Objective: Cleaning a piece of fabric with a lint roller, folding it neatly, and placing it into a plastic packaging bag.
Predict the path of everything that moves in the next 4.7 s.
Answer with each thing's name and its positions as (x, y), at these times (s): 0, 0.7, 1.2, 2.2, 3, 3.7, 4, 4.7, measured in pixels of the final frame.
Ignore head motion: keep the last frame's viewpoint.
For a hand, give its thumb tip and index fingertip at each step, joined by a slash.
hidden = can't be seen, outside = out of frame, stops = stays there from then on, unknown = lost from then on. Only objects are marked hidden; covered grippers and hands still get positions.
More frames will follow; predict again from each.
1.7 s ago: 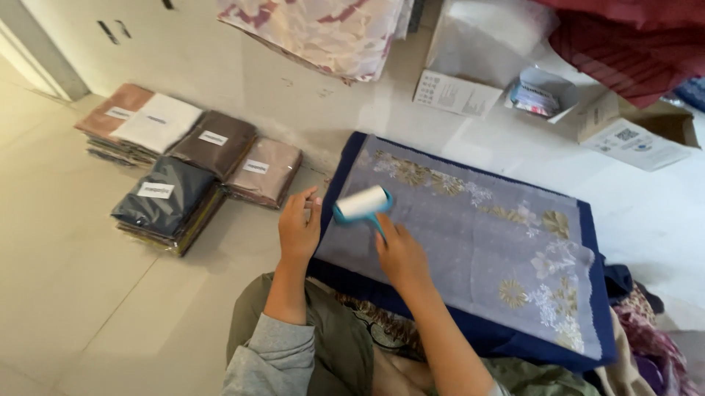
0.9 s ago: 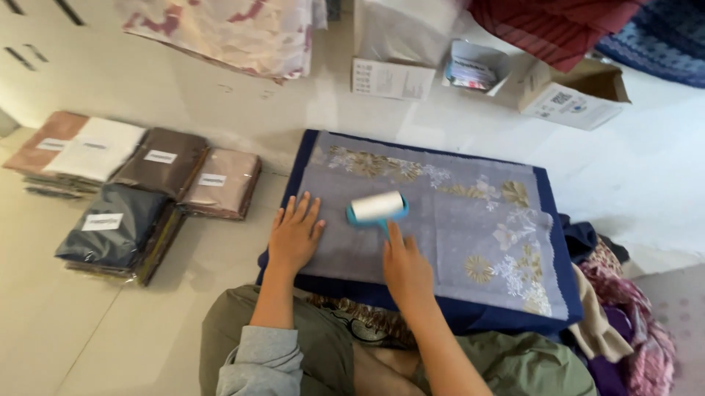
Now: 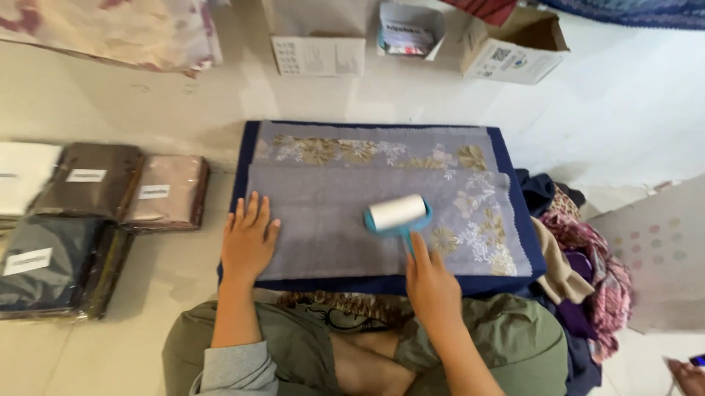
teal lint roller: (401, 220) (435, 165) (493, 280) (521, 274) (525, 56) stops
grey-lilac floral fabric: (377, 204) (377, 204) (377, 204) (377, 204) (374, 209) (373, 189) (403, 202) (508, 299)
left hand: (277, 224)/(267, 202) (277, 222)/(266, 201) (275, 224)/(263, 201) (271, 224)/(260, 200) (253, 274)/(272, 255) (236, 212)/(235, 213) (183, 175)/(179, 177) unknown
right hand: (411, 258)/(413, 234) (440, 192)/(444, 174) (501, 327)/(509, 298) (539, 317)/(547, 289) (563, 128)/(557, 111) (523, 226)/(520, 221) (626, 174)/(627, 165) unknown

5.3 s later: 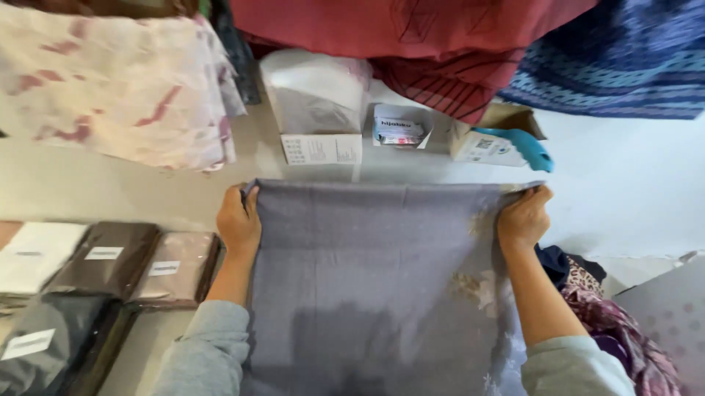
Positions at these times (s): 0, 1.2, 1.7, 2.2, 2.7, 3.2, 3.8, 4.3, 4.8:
teal lint roller: (513, 139) (513, 139) (513, 139) (518, 128) (324, 290) (294, 239) (336, 229) (383, 323) (382, 215)
left hand: (255, 186)/(244, 190) (343, 250)/(337, 228) (285, 290)/(274, 267) (232, 275)/(239, 267) (221, 268)/(232, 264) (220, 271)/(229, 267) (299, 285)/(291, 265) stops
right hand: (533, 190)/(536, 187) (392, 260)/(395, 248) (527, 254)/(532, 243) (533, 145)/(536, 125) (342, 322)/(339, 295) (308, 268)/(307, 245) (343, 261)/(350, 238) (392, 377)/(393, 337) (385, 246)/(391, 225)

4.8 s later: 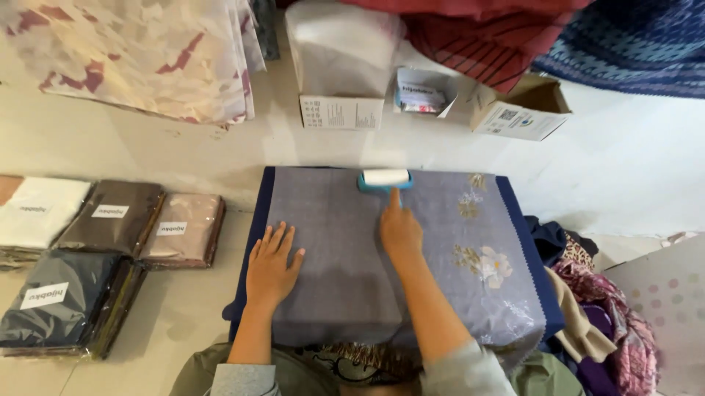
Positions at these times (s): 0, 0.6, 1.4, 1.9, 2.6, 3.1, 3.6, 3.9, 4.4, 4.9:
teal lint roller: (388, 183) (449, 323) (467, 273) (480, 198) (540, 332) (588, 93) (549, 112) stops
grey-lilac floral fabric: (391, 259) (391, 259) (391, 259) (391, 259) (391, 259) (391, 259) (391, 259) (384, 251) (378, 253) (388, 278)
left hand: (303, 251)/(293, 231) (303, 252)/(293, 229) (299, 252)/(289, 229) (300, 253)/(289, 230) (295, 253)/(285, 231) (296, 253)/(286, 230) (289, 202)/(278, 202) (275, 177)/(266, 169) (271, 171)/(266, 162) (249, 236)/(250, 226)
right hand: (390, 214)/(396, 194) (458, 372)/(466, 333) (475, 321)/(482, 287) (486, 226)/(492, 206) (561, 378)/(564, 339) (611, 145)/(605, 116) (544, 173)/(538, 166) (484, 184)/(493, 174) (481, 187)/(483, 179) (531, 232)/(530, 227)

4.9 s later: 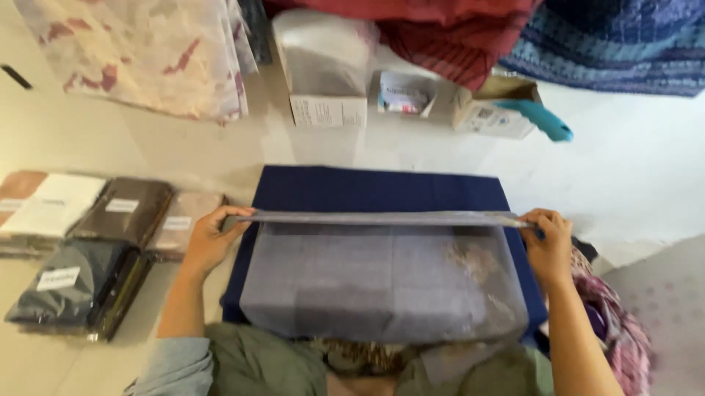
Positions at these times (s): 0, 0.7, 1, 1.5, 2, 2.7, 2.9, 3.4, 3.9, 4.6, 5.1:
grey-lilac floral fabric: (380, 270) (384, 291) (377, 285) (382, 294) (387, 246) (382, 255) stops
left hand: (250, 226)/(251, 217) (239, 276)/(243, 264) (265, 230)/(261, 226) (224, 243)/(218, 239) (272, 155)/(260, 145) (299, 237)/(301, 213) (281, 247)/(281, 232) (269, 252)/(269, 248) (328, 220)/(324, 200) (367, 324)/(377, 283) (334, 308)/(349, 295)
right hand: (522, 230)/(521, 224) (535, 300)/(524, 278) (493, 239)/(497, 232) (567, 279)/(567, 281) (514, 171)/(524, 167) (473, 234)/(477, 212) (485, 261)/(484, 240) (506, 270)/(501, 265) (391, 226)/(391, 207) (397, 329)/(395, 288) (443, 321)/(432, 298)

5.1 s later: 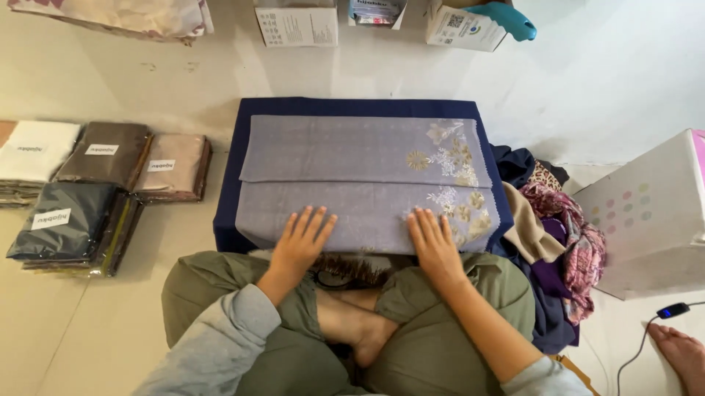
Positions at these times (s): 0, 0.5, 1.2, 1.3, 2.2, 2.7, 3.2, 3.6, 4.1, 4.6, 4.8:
grey-lilac floral fabric: (366, 181) (365, 171) (369, 160) (368, 159) (367, 151) (372, 155) (376, 145) (416, 144) (416, 156) (423, 159) (423, 156)
left hand: (319, 230)/(332, 216) (248, 200)/(254, 190) (261, 127)/(254, 130) (254, 122)/(251, 126) (308, 151)/(301, 132) (266, 155)/(243, 150) (299, 91)/(298, 97) (455, 105)/(451, 107) (400, 153)/(395, 134) (359, 146)/(376, 136) (360, 137)/(372, 134)
right hand: (420, 235)/(410, 215) (513, 220)/(487, 195) (483, 139)/(487, 143) (486, 130)/(491, 133) (410, 142)/(413, 124) (374, 175)/(374, 126) (375, 184)/(354, 122) (485, 129)/(472, 133) (464, 164)/(466, 138) (398, 174)/(401, 160) (370, 182)/(378, 176)

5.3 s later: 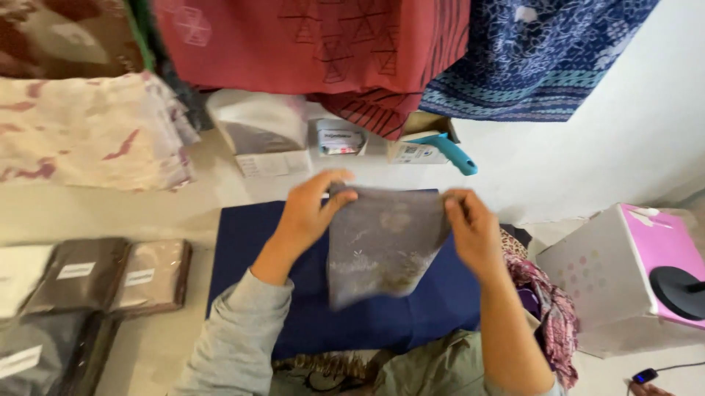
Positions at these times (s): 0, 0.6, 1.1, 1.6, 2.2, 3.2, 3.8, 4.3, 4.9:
grey-lilac floral fabric: (383, 240) (349, 229) (351, 283) (350, 253) (349, 249) (354, 264) (350, 255) (349, 268) (291, 318)
left hand: (356, 196)/(349, 180) (319, 273)/(312, 276) (316, 345)/(344, 317) (314, 235)/(315, 239) (325, 231)/(306, 235) (324, 265)/(315, 269) (323, 240)/(313, 244) (325, 246)/(318, 248) (275, 187)/(273, 188)
right hand: (451, 204)/(445, 206) (413, 258)/(402, 261) (392, 341)/(370, 312) (380, 239)/(389, 247) (368, 226)/(384, 231) (380, 259)/(384, 264) (357, 237)/(351, 231) (346, 264)/(358, 255) (293, 294)/(280, 303)

